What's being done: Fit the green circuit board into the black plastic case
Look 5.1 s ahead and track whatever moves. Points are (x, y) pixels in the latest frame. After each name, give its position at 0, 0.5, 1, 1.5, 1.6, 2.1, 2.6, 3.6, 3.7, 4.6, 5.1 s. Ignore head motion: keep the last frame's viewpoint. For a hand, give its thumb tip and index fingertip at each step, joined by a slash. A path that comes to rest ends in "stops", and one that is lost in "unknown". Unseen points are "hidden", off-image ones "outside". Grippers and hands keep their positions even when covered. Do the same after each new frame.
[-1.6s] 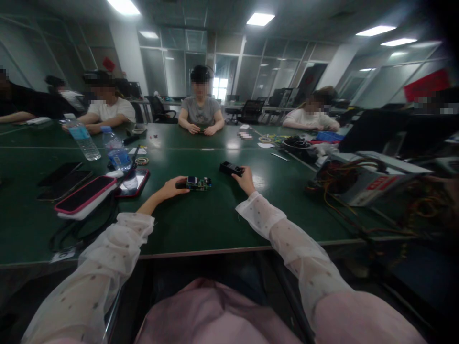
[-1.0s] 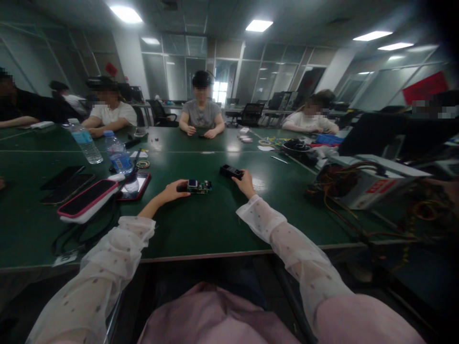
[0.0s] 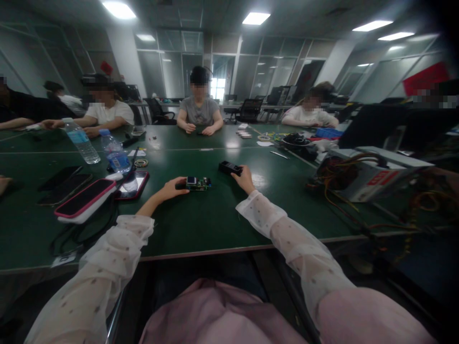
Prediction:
black plastic case: (231, 168) (231, 168) (231, 169) (231, 168) (232, 168) (210, 169) (201, 178) (198, 183) stops
left hand: (188, 192)/(189, 179) (188, 192)/(189, 179) (188, 192)/(189, 179) (188, 192)/(189, 179) (188, 192)/(189, 179) (188, 191)/(189, 179) (188, 192)/(188, 179) (175, 173)/(180, 166) (176, 173)/(182, 167) (192, 197)/(188, 169) (191, 193)/(190, 182)
right hand: (232, 173)/(238, 167) (231, 173)/(238, 167) (232, 174)/(238, 167) (232, 174)/(238, 167) (233, 173)/(239, 166) (215, 176)/(218, 167) (207, 184)/(209, 173) (214, 176)/(225, 160) (208, 183)/(221, 161) (206, 192)/(206, 175) (206, 191)/(207, 178)

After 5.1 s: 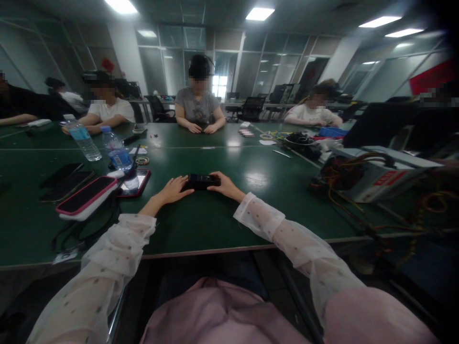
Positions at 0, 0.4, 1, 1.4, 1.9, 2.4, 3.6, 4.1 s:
black plastic case: (204, 181) (205, 175) (233, 165) (234, 166) (232, 168) (233, 168) (202, 174) (202, 177)
right hand: (208, 189)/(209, 176) (210, 184)/(211, 172) (233, 170)/(241, 162) (234, 172)/(242, 164) (233, 173)/(241, 165) (234, 173)/(242, 165) (208, 181)/(210, 167) (208, 185)/(210, 171)

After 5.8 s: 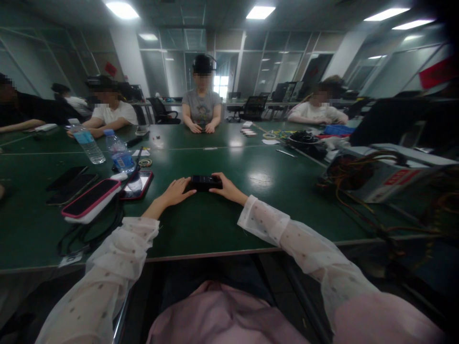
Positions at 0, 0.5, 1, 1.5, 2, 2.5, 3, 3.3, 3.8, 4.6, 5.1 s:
black plastic case: (205, 183) (206, 183) (206, 183) (208, 177) (224, 170) (231, 170) (231, 170) (218, 168) (206, 181) stops
right hand: (211, 191)/(212, 175) (211, 190)/(213, 177) (212, 189)/(214, 177) (214, 183)/(216, 173) (227, 173)/(235, 166) (231, 175)/(241, 166) (231, 175)/(238, 166) (222, 174)/(226, 165) (212, 188)/(214, 176) stops

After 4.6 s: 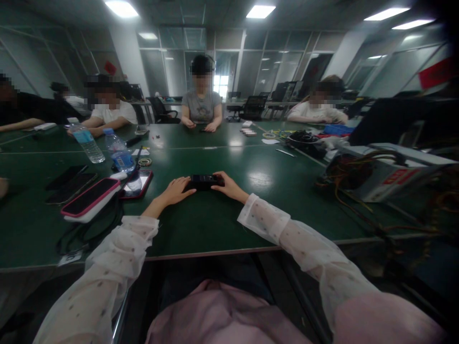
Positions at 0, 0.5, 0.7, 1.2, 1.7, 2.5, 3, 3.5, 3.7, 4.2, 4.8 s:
black plastic case: (205, 182) (206, 182) (206, 182) (206, 182) (206, 182) (207, 182) (207, 182) (208, 182) (207, 181) (208, 180) (211, 174)
right hand: (212, 188)/(213, 175) (212, 188)/(213, 175) (212, 188)/(213, 175) (212, 188)/(213, 175) (212, 188)/(212, 175) (213, 188)/(214, 176) (213, 189)/(214, 176) (213, 189)/(215, 176) (213, 189)/(214, 176) (213, 187)/(215, 176) (218, 179)/(221, 170)

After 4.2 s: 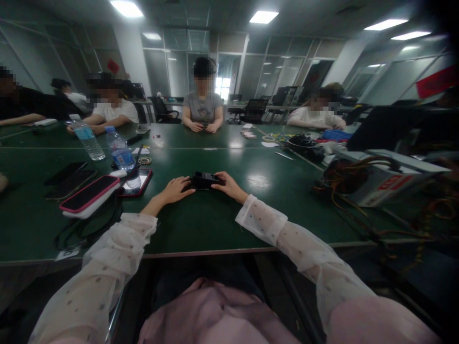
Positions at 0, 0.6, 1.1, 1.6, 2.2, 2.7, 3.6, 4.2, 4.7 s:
black plastic case: (207, 180) (211, 174) (228, 167) (231, 171) (233, 173) (232, 173) (211, 169) (206, 177) (205, 182)
right hand: (212, 187)/(215, 176) (217, 179)/(220, 170) (231, 172)/(239, 165) (233, 176)/(241, 169) (235, 177)/(243, 170) (234, 177)/(241, 170) (216, 177)/(220, 166) (213, 184)/(214, 171) (212, 188)/(213, 173)

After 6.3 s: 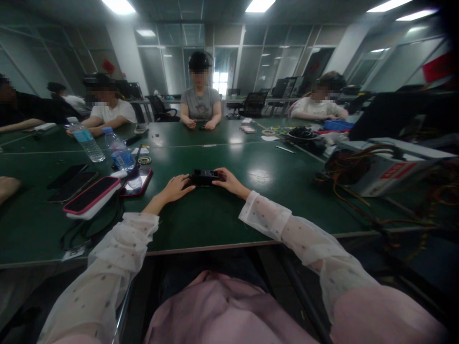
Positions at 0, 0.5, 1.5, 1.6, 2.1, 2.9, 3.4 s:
black plastic case: (207, 177) (222, 161) (235, 166) (236, 165) (235, 164) (206, 172) (206, 179)
right hand: (213, 183)/(215, 172) (226, 168)/(231, 160) (234, 170)/(245, 162) (234, 169)/(245, 162) (236, 170)/(243, 163) (213, 178)/(214, 167) (211, 186)/(211, 172)

